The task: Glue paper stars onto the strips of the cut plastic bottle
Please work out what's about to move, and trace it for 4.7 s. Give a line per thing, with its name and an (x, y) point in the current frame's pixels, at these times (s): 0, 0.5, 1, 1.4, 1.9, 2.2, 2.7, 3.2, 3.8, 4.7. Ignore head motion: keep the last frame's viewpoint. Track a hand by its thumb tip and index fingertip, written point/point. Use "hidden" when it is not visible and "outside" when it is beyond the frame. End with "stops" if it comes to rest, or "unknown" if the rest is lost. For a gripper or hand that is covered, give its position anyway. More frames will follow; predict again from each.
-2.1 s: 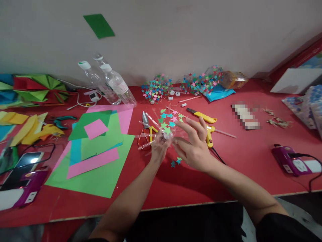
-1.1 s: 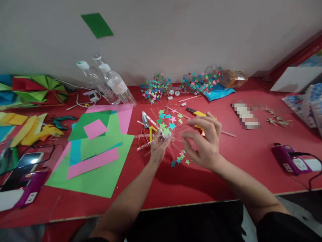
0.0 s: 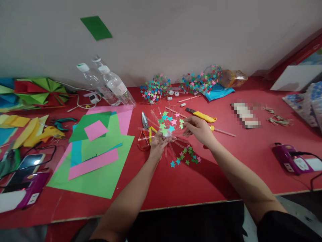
cut clear plastic bottle with paper stars: (167, 132) (171, 129) (178, 129) stops
yellow hot glue gun: (211, 129) (211, 129) (211, 129) (203, 128) (204, 129) (205, 129) (216, 124) (222, 132) (221, 129) (218, 140)
dark green paper star: hidden hidden hidden hidden hidden hidden (199, 140) (201, 140) (204, 142) (189, 128)
right hand: (184, 123)/(184, 124) (186, 122)/(185, 124) (188, 120)/(188, 119) (203, 132)/(202, 133) (205, 133)/(211, 133) (205, 132)/(209, 134) (219, 127)/(216, 127) (214, 140)/(212, 139) (210, 136)/(211, 137) (210, 143)/(208, 145)

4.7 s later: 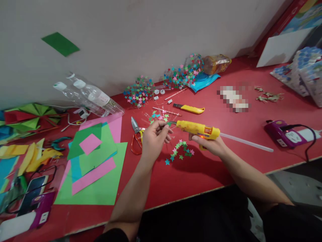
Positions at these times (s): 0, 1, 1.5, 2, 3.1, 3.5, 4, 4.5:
yellow hot glue gun: (199, 130) (196, 131) (196, 131) (196, 131) (206, 116) (201, 114) (192, 123) (198, 123)
dark green paper star: (170, 124) (169, 124) (168, 124) (168, 124) (168, 124) (158, 129) (158, 138) (161, 140)
left hand: (169, 126)/(169, 128) (167, 126)/(167, 128) (167, 126)/(167, 128) (167, 126)/(167, 128) (165, 127)/(167, 127) (158, 131)/(157, 132) (158, 140)/(158, 142) (159, 140)/(160, 142)
right hand: (190, 136)/(191, 137) (187, 138)/(189, 138) (186, 138)/(188, 139) (186, 138)/(189, 140) (196, 126)/(195, 124) (197, 121)/(199, 126) (183, 132)/(189, 133) (167, 139)/(166, 141)

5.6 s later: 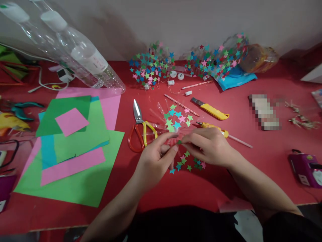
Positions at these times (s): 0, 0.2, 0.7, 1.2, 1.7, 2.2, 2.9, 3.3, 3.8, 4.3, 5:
dark green paper star: (179, 143) (178, 142) (176, 139) (177, 139) (176, 140) stops
left hand: (176, 146)/(179, 136) (175, 148)/(178, 138) (174, 148)/(177, 138) (173, 146)/(178, 139) (173, 146)/(177, 142) (174, 144)/(176, 143) (172, 141)/(173, 144) stops
right hand: (185, 143)/(183, 145) (184, 143)/(183, 145) (182, 142)/(182, 146) (181, 143)/(180, 145) (181, 143)/(178, 142) (180, 143)/(177, 143) (179, 142)/(176, 142) (180, 142)/(178, 144) stops

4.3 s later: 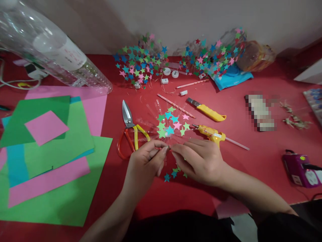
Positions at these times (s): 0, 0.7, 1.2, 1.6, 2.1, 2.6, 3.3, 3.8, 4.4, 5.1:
dark green paper star: (169, 147) (169, 148) (168, 148) (170, 149) (172, 149) (171, 149) (165, 140) (166, 135) stops
left hand: (166, 148)/(167, 152) (168, 150)/(168, 152) (167, 150)/(166, 155) (167, 151)/(171, 153) (168, 153)/(173, 151) (168, 154)/(172, 148) (162, 148)/(163, 139) (157, 147)/(154, 148) (171, 171)/(166, 179) (175, 174)/(175, 177)
right hand: (176, 152)/(175, 155) (177, 152)/(175, 155) (178, 152)/(175, 152) (175, 151)/(175, 149) (176, 150)/(176, 150) (176, 150)/(178, 154) (183, 147)/(180, 144) (200, 141)/(196, 140) (205, 167)/(208, 168) (181, 170)/(182, 167)

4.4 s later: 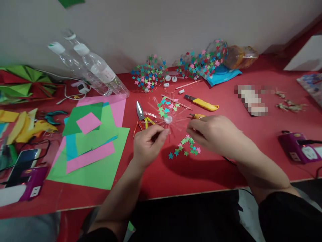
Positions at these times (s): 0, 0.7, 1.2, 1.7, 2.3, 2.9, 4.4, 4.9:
yellow hot glue gun: (197, 117) (197, 117) (197, 117) (197, 117) (197, 117) (197, 117) (206, 134) (202, 136)
light green paper star: hidden hidden hidden hidden (188, 142) (188, 142) (176, 134) (175, 133)
left hand: (167, 130)/(165, 138) (177, 151)/(176, 153) (186, 143)/(186, 144) (182, 140)/(182, 141) (189, 141)/(185, 145) (187, 143)/(185, 146) (174, 136)/(173, 140) (173, 135)/(173, 140)
right hand: (191, 129)/(196, 133) (183, 150)/(184, 148) (183, 150)/(184, 147) (183, 148)/(185, 147) (192, 145)/(188, 146) (191, 140)/(192, 144) (202, 141)/(198, 144) (198, 143)/(192, 142)

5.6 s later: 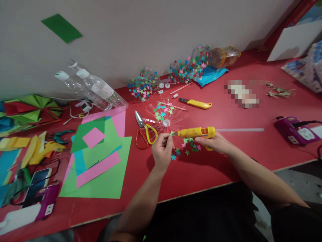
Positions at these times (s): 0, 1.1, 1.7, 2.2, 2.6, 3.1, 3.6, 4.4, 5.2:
yellow hot glue gun: (199, 132) (204, 128) (208, 117) (202, 119) stops
light green paper star: (173, 133) (174, 135) (171, 133) (177, 135) (176, 135) (173, 123) (170, 127) stops
left hand: (171, 136)/(172, 140) (172, 139)/(173, 140) (169, 134)/(169, 138) (175, 137)/(174, 141) (173, 134)/(172, 140) (170, 134)/(168, 123) (171, 135)/(170, 125) (172, 138)/(171, 126) (169, 132)/(169, 128)
right hand: (194, 140)/(189, 137) (197, 135)/(193, 132) (207, 121)/(214, 129) (193, 134)/(193, 134) (182, 136)/(181, 137) (175, 122)/(175, 123) (175, 126)/(177, 129) (173, 126)/(173, 128) (173, 126)/(173, 127)

